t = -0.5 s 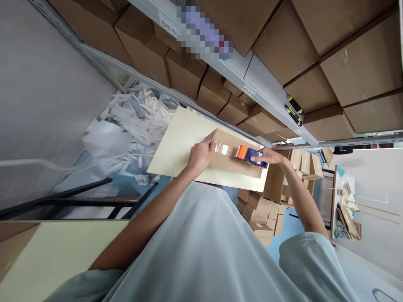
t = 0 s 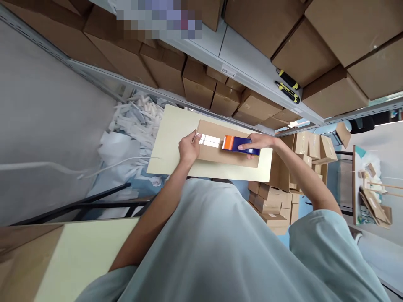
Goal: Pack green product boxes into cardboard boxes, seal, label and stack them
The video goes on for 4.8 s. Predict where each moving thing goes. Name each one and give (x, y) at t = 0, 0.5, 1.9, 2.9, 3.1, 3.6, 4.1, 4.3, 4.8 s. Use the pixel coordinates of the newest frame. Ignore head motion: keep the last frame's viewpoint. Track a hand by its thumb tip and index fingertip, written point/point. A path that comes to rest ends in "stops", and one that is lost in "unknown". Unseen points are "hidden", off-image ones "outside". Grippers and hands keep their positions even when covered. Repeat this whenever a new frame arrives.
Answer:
long brown cardboard box: (225, 146) (216, 145) (209, 146) (226, 146) (226, 146) (226, 146) (223, 146) (220, 147) (227, 145)
orange and blue tape dispenser: (240, 145) (284, 150) (264, 157) (245, 50) (245, 56) (250, 61) stops
left hand: (199, 135)/(200, 133) (191, 135)/(190, 132) (191, 135)/(185, 130) (255, 88)/(257, 70) (249, 98)/(251, 82) (206, 139)/(192, 124) (208, 139)/(194, 128) (206, 136)/(191, 133) (232, 139)/(219, 123)
right hand: (237, 152)/(245, 153) (282, 156)/(284, 160) (258, 161)/(261, 161) (250, 68)/(251, 65) (250, 68)/(251, 60) (267, 135)/(272, 124) (256, 143)/(257, 138) (257, 144)/(254, 140) (248, 138)/(257, 129)

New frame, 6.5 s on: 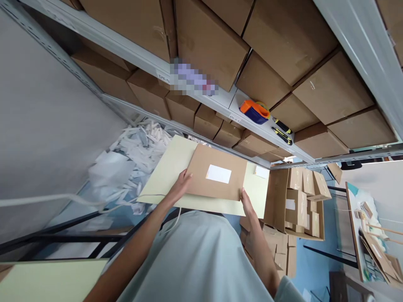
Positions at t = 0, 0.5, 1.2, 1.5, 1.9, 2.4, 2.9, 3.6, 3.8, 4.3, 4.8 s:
white label with yellow corner mark: (261, 172) (261, 172) (261, 172) (261, 172) (261, 172) (260, 172) (266, 175) (267, 184) (269, 195) (265, 189) (232, 194)
left hand: (191, 174)/(186, 169) (195, 178)/(183, 168) (246, 190)/(245, 178) (251, 196)/(251, 185) (248, 197)/(248, 186) (249, 194)/(249, 184) (256, 183)/(260, 174) (255, 182)/(260, 173) (259, 184)/(261, 174) (265, 194)/(261, 193) (226, 194)/(219, 197)
right hand: (242, 188)/(238, 185) (237, 190)/(237, 187) (256, 182)/(259, 177) (252, 176)/(252, 170) (250, 177)/(248, 171) (258, 173)/(255, 172) (270, 179)/(266, 180) (270, 189)/(264, 190) (274, 197)/(267, 198) (258, 196)/(255, 195) (232, 190)/(233, 184)

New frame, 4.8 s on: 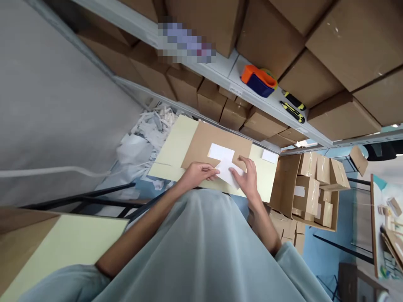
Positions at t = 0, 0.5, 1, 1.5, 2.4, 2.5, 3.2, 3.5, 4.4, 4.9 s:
white label with yellow corner mark: (229, 172) (198, 167) (188, 165) (187, 165) (183, 165) (183, 165) (163, 158) (164, 163) (214, 161) (220, 152)
left hand: (222, 171)/(217, 175) (178, 165)/(183, 167) (169, 162)/(175, 163) (168, 160)/(174, 161) (163, 161)/(169, 164) (163, 162)/(168, 164) (168, 161)/(174, 164) (169, 164)/(173, 166) unknown
right hand: (230, 168)/(232, 163) (203, 160)/(214, 167) (192, 157)/(207, 165) (191, 157)/(206, 165) (189, 157)/(202, 165) (189, 157)/(201, 164) (160, 159)/(171, 163) (169, 161)/(174, 165) (223, 162)/(225, 166) (230, 157)/(231, 162)

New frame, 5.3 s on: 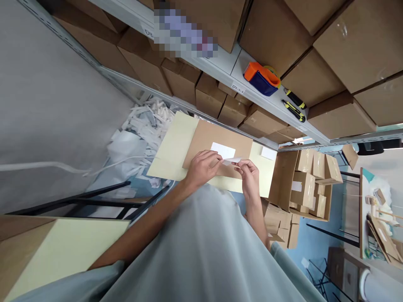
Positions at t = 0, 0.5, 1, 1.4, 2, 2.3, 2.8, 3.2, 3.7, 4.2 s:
white label with yellow corner mark: (232, 160) (240, 158) (253, 155) (249, 155) (246, 157) (232, 164) (224, 165) (222, 153) stops
left hand: (222, 159)/(222, 162) (237, 163)/(229, 165) (226, 153)/(223, 153) (231, 156)/(227, 156) (232, 158)/(228, 154) (231, 162)/(226, 161) (225, 167)/(218, 170) (222, 159)/(217, 164) (220, 156)/(212, 161) (218, 154)/(215, 158)
right hand: (241, 162)/(240, 165) (246, 162)/(244, 165) (258, 160)/(256, 163) (255, 161)/(254, 163) (252, 164)/(251, 167) (236, 176)/(234, 180) (235, 161)/(236, 165) (226, 147)/(228, 149) stops

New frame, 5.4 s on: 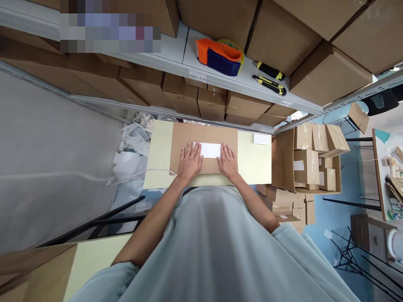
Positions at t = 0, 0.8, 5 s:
right hand: (218, 157)/(220, 146) (213, 155)/(215, 143) (202, 141)/(204, 134)

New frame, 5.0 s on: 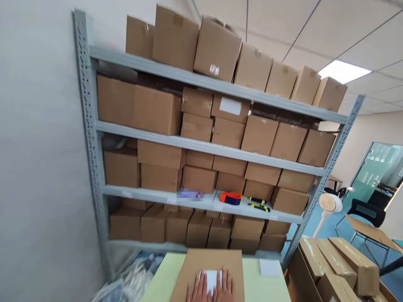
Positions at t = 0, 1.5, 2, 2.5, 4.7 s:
long brown cardboard box: (211, 279) (217, 297) outside outside outside
white label with yellow corner mark: (211, 281) (220, 294) (241, 289) hidden outside
right hand: (213, 275)/(217, 264) outside outside unknown

